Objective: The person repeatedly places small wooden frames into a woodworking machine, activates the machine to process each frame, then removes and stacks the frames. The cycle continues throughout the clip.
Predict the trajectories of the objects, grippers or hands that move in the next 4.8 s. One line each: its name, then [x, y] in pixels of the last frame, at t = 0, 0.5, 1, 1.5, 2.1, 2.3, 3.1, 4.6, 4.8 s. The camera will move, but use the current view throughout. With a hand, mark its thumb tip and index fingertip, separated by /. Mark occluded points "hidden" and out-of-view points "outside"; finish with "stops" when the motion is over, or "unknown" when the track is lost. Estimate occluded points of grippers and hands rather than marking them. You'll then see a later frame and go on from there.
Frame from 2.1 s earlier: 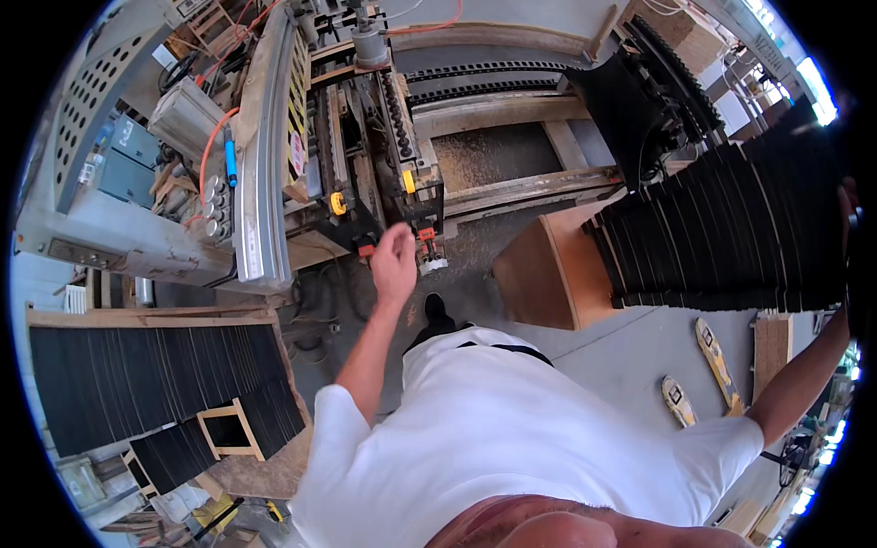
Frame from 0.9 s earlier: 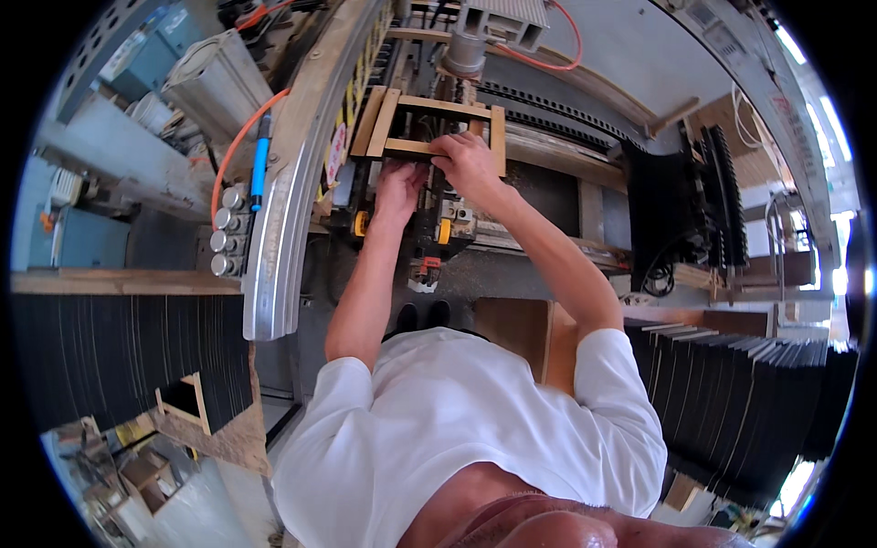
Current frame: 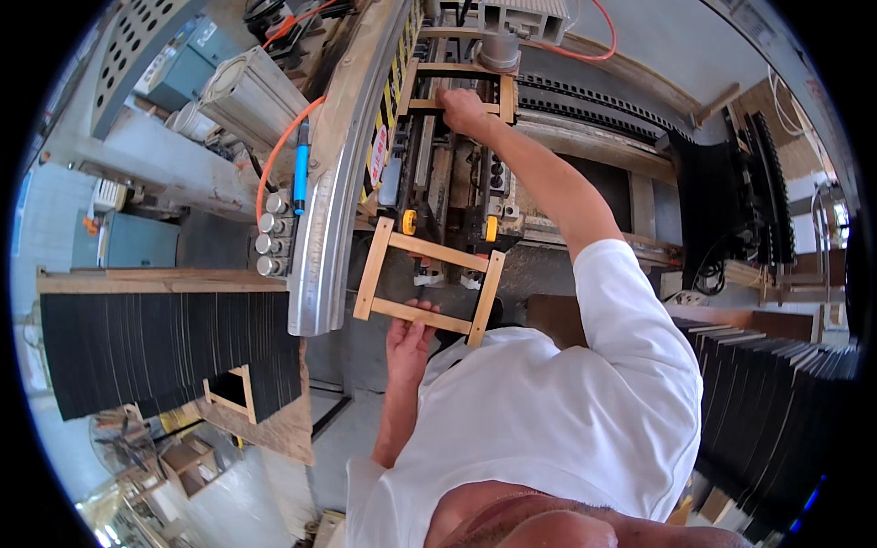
small wooden frame: [430, 284] [383, 305] [387, 293] [395, 303] [373, 337] [337, 373] [230, 379] [229, 391] [229, 391]
small wooden frame: [459, 90] [465, 58] [463, 57] [454, 54] [461, 36] [457, 42] hidden [465, 59] [465, 59]
left hand: [420, 321]/[416, 301] [376, 336]/[374, 323] [385, 324]/[382, 315] [394, 329]/[389, 321] [384, 356]/[379, 349] [351, 393]/[347, 385] [229, 394]/[231, 394] [471, 274]/[468, 265] [456, 195]/[458, 192]
right hand: [450, 112]/[446, 103] [452, 75]/[447, 68] [447, 65]/[442, 66] [440, 61]/[435, 62] [455, 62]/[450, 60] [455, 62]/[452, 54] [439, 261]/[440, 253] unknown

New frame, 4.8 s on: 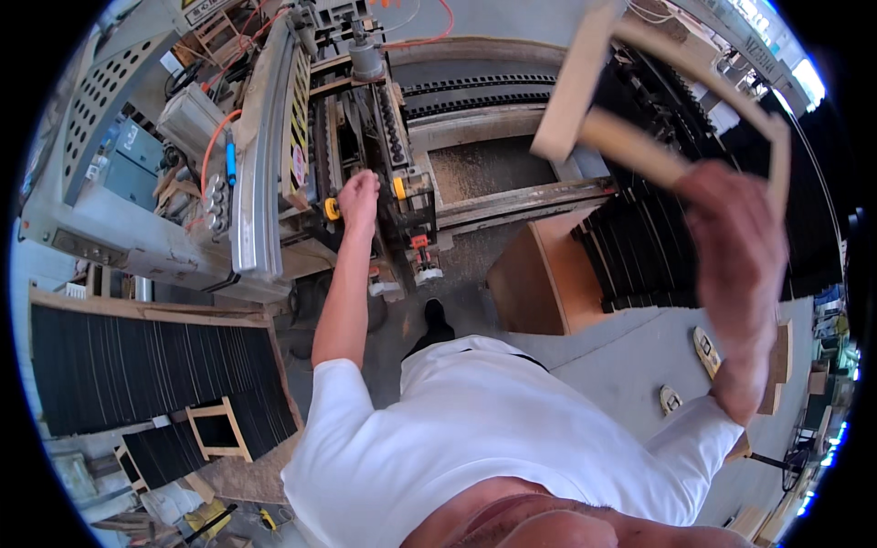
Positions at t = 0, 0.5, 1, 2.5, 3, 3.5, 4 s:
small wooden frame: [340, 74] [340, 74] [351, 81] [345, 249] [333, 265] [344, 273] [350, 287]
small wooden frame: [665, 110] [533, 148] [499, 117] [350, 86] [343, 69] stops
left hand: [370, 173]/[373, 172] [340, 91]/[354, 102] [341, 96]/[342, 108] [344, 298]/[342, 285] [340, 312]/[337, 304] [348, 313]/[344, 307] [356, 321]/[353, 318]
right hand: [706, 218]/[695, 185] [551, 197]/[543, 177] [516, 158]/[508, 145] [357, 104]/[349, 98] [348, 83]/[345, 83] [343, 85]/[339, 88] [345, 80]/[338, 84]

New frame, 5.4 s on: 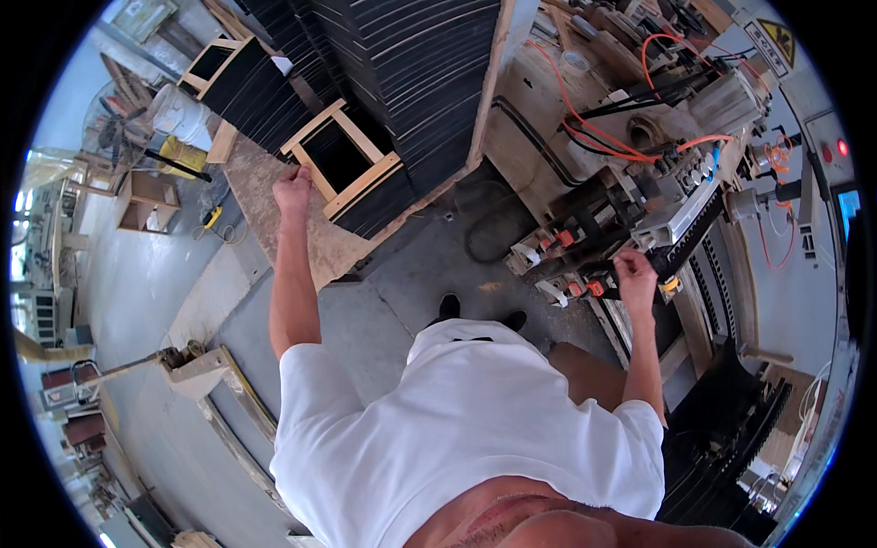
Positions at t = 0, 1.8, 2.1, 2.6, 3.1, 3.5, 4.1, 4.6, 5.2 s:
small wooden frame: hidden [735, 188] [735, 188] [725, 180] [727, 237] [714, 251] [644, 281] [604, 256] [602, 254]
small wooden frame: hidden hidden [772, 469] [751, 358] [714, 236] [704, 213] [709, 189] [718, 171] [707, 162]
left hand: [307, 165]/[307, 167] [693, 234]/[689, 230] [702, 176]/[690, 182] [699, 162]/[686, 163] [671, 224]/[674, 219] [656, 231]/[658, 224] [570, 279]/[574, 267] [538, 263]/[538, 255] [542, 261]/[542, 253]

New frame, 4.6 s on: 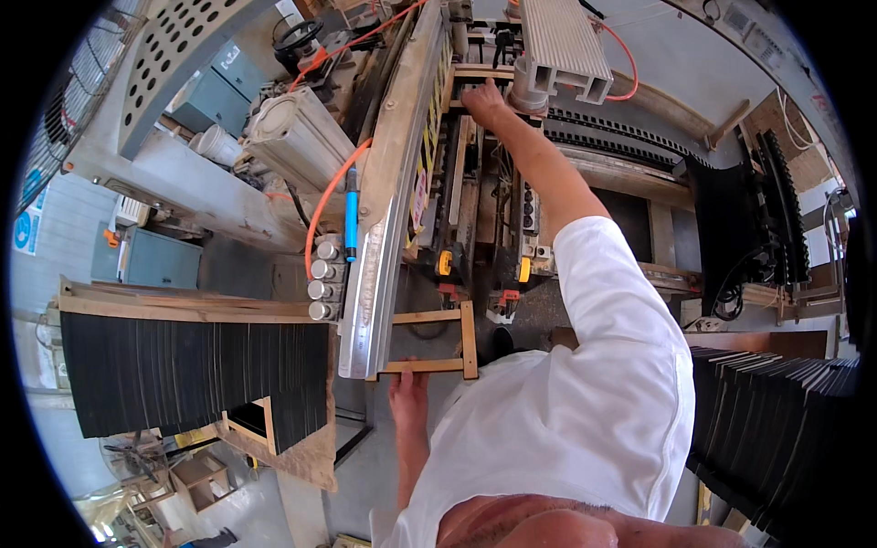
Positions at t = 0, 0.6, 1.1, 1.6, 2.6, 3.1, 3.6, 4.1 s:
small wooden frame: [422, 341] [432, 327] [439, 332] [445, 331] [424, 346] [436, 337] [431, 355] [430, 359]
right hand: [475, 108]/[471, 103] [465, 98]/[459, 95] [451, 108]/[445, 100] [464, 107]/[459, 98] [529, 130]/[536, 117] [529, 126]/[534, 116] [530, 125]/[531, 120] [520, 145]/[520, 136]

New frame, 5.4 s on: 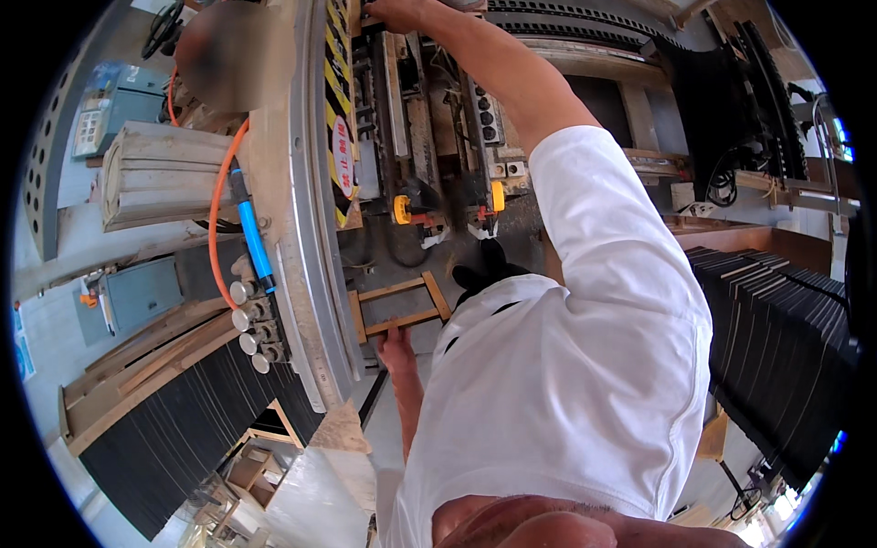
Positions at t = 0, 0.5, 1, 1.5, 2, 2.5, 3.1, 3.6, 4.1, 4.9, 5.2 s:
small wooden frame: [397, 306] [401, 314] [413, 315] [398, 351] [324, 454] [268, 407] [271, 436] stops
small wooden frame: hidden hidden outside outside [380, 4] [391, 5] [404, 5] [404, 5] [404, 5] [405, 4] [428, 53]
small wooden frame: hidden hidden hidden hidden hidden hidden hidden hidden hidden [705, 247] [607, 129]
left hand: [392, 324]/[389, 319] [395, 331]/[390, 326] [414, 335]/[407, 330] [407, 371]/[399, 365] [334, 481]/[326, 475] [268, 428]/[271, 426] [418, 360]/[418, 351] [490, 314]/[489, 306] [453, 170]/[457, 166] [385, 13]/[390, 23] [411, 76]/[414, 76]
right hand: [378, 21]/[367, 21] [378, 20]/[369, 22] [389, 16]/[379, 15] [388, 15]/[379, 13] [351, 21]/outside [448, 255]/[441, 237] [596, 327]/[599, 311] unknown

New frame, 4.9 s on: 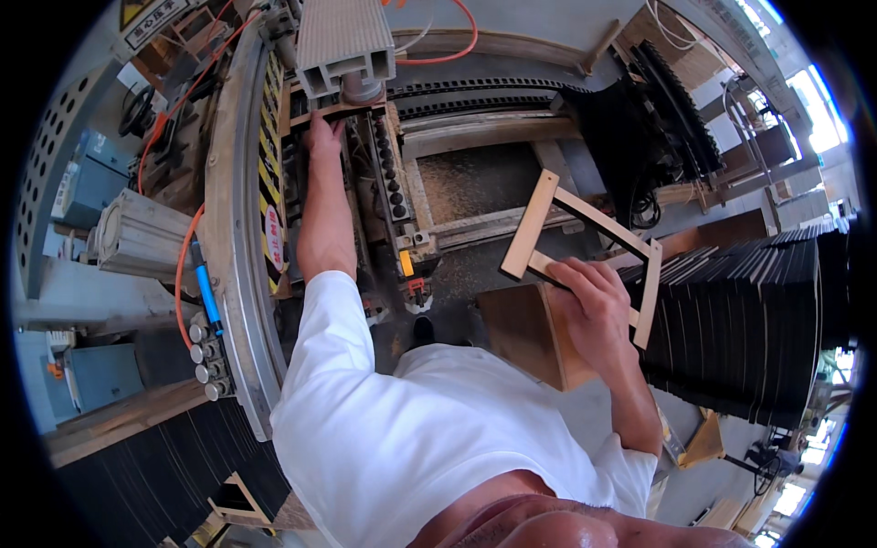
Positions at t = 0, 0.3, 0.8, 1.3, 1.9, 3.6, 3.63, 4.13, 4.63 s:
small wooden frame: [329, 100] [345, 145] [357, 202] [351, 237] [354, 348] [351, 348] [352, 349] [348, 368] [307, 466]
small wooden frame: [582, 253] [481, 183] [367, 180] [346, 178] [334, 136] [320, 96] stops
left hand: [313, 109]/[319, 117] [334, 166]/[338, 166] [359, 230]/[355, 211] [347, 262]/[342, 251] [348, 378]/[343, 364] [355, 375]/[350, 370] [356, 376]/[351, 371] [359, 388]/[354, 383] [326, 479]/[320, 473]
right hand: [564, 293]/[559, 270] [465, 220]/[452, 202] [375, 220]/[357, 203] [364, 210]/[345, 193] [337, 154]/[317, 150] [323, 112]/[307, 107] [322, 112]/[308, 108] [325, 110]/[313, 109] [329, 109]/[317, 91]

